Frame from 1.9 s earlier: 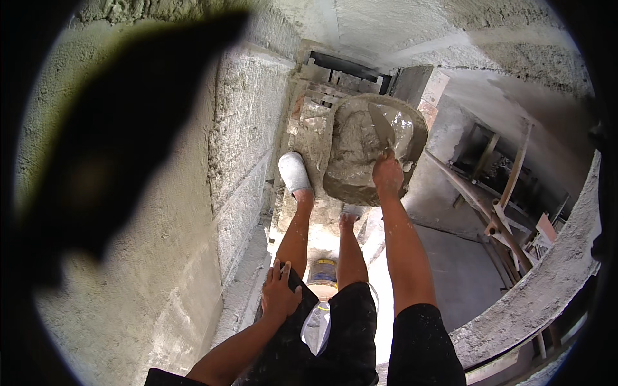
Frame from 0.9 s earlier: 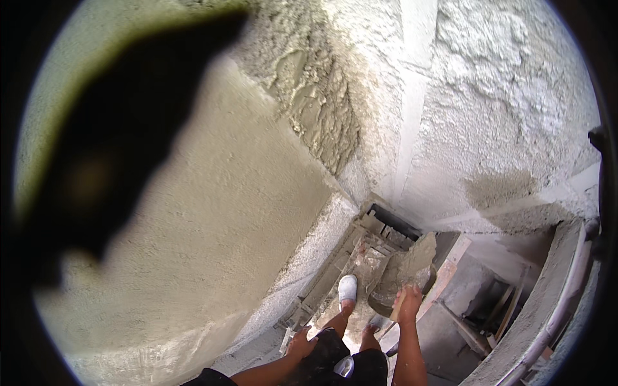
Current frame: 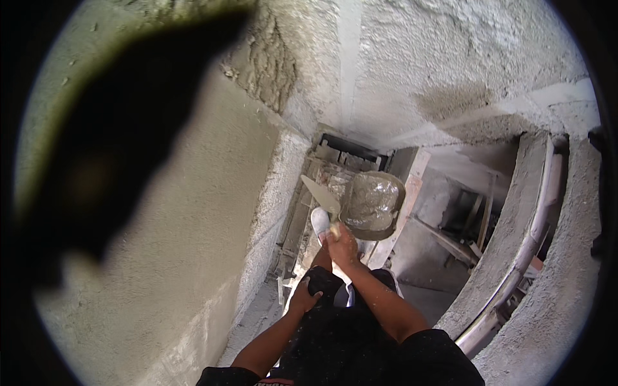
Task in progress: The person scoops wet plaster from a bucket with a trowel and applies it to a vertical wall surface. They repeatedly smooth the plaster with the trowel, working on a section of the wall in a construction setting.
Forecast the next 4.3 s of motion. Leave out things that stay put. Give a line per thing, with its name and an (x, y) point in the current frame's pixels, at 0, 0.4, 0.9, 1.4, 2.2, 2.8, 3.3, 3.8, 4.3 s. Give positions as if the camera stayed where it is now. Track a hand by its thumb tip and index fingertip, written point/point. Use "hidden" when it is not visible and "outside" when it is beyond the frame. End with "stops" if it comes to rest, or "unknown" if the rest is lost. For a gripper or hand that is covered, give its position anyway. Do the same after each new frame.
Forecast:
pointed steel trowel with pale handle: (327, 206) (377, 203) (360, 209) (376, 177) (244, 83) (277, 57) (264, 30) (242, 6) (215, 62)
left hand: (322, 294)/(307, 277) (327, 299)/(314, 277) (324, 295)/(312, 275) (90, 290)/(64, 291) unknown
right hand: (328, 232)/(338, 223) (374, 208)/(377, 211) (360, 217)/(362, 217) (372, 193)/(371, 193) (232, 124)/(246, 112) (286, 60)/(276, 68) (272, 36)/(267, 43) (247, 16)/(257, 15) (226, 88)/(235, 73)

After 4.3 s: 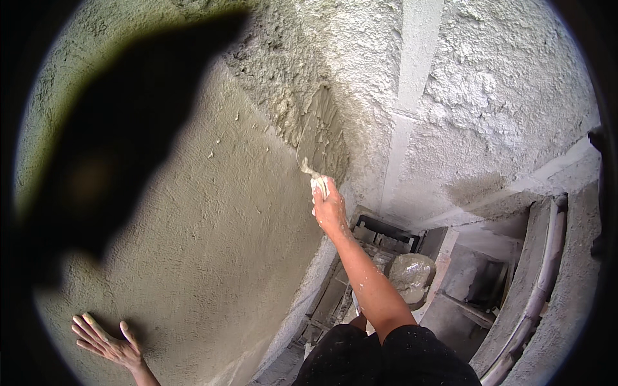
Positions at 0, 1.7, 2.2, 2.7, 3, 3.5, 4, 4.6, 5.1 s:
pointed steel trowel with pale handle: (309, 164) (403, 289) (392, 290) (408, 266) (382, 171) (350, 225) (408, 279) (401, 283) (401, 285)
right hand: (318, 188)/(323, 176) (401, 299)/(405, 300) (391, 295)/(390, 299) (405, 282)/(404, 283) (359, 190)/(370, 183) (339, 260)/(351, 248) (407, 290)/(408, 290) (400, 293)/(402, 295) (398, 290)/(402, 289)

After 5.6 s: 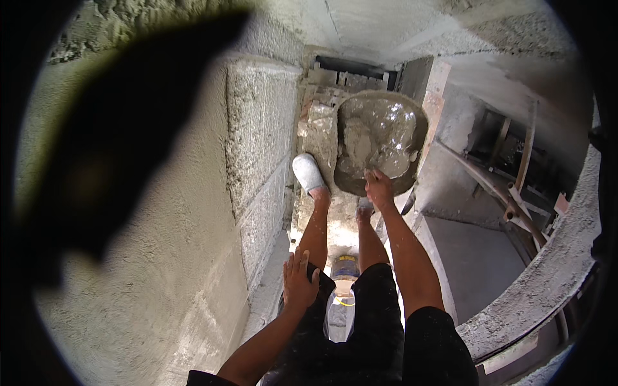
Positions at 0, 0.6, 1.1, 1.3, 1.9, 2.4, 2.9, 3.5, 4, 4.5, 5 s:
pointed steel trowel with pale handle: (364, 160) outside hidden hidden hidden hidden hidden (389, 186) (400, 140) (376, 154) (383, 163)
right hand: (366, 171)/(367, 178) (165, 11)/outside unknown

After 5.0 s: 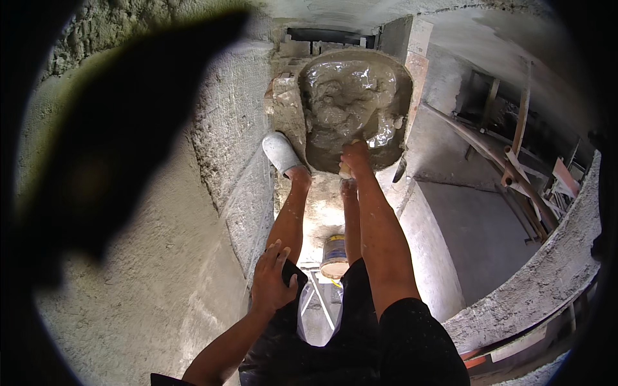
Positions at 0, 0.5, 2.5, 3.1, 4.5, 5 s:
pointed steel trowel with pale handle: (365, 133) (387, 118) (374, 145) (367, 135) (353, 133) (329, 116)
right hand: (340, 150)/(342, 150) (358, 134)/(376, 131) (345, 154)/(351, 154) (356, 153)/(357, 154) (342, 134)/(345, 135) (321, 142)/(333, 136)

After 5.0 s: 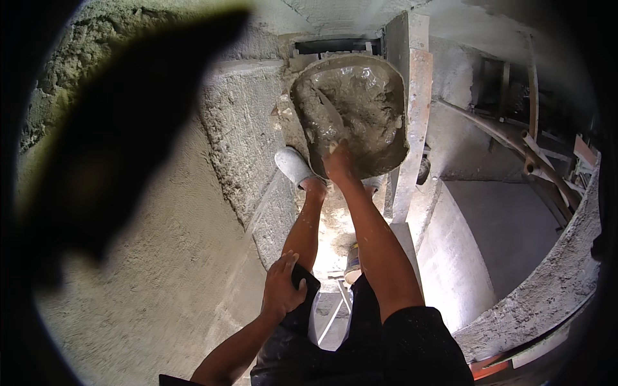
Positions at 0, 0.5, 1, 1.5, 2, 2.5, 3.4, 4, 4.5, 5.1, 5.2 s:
pointed steel trowel with pale handle: (332, 125) (357, 128) (349, 127) (340, 118) (379, 130) (369, 123) (391, 118) (382, 103) (386, 86) (385, 105) (392, 105)
right hand: (327, 151)/(340, 144) (348, 152)/(361, 144) (350, 146)/(356, 151) (346, 148)/(348, 146) (367, 135)/(366, 139) (350, 143)/(356, 136) (367, 142)/(387, 138) (371, 126)/(375, 126) (381, 110)/(387, 111) (381, 125)/(386, 122) (392, 119)/(397, 116)

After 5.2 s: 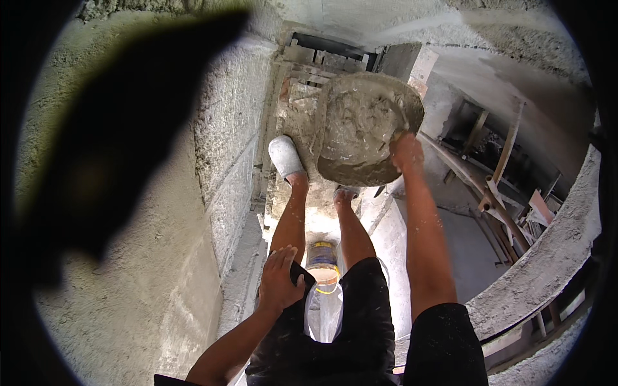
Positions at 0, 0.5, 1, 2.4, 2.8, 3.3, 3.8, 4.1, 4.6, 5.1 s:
pointed steel trowel with pale handle: (401, 128) (383, 110) (381, 125) (353, 147) (407, 183) hidden hidden hidden hidden hidden
left hand: (300, 275)/(293, 248) (298, 277)/(293, 249) (297, 276)/(292, 249) (297, 273)/(292, 247) (279, 271)/(254, 250) (227, 327)/(216, 316) outside unknown
right hand: (398, 141)/(401, 139) (383, 133)/(382, 138) (364, 139)/(373, 138) (356, 162)/(355, 165) (402, 219)/(399, 214) unknown

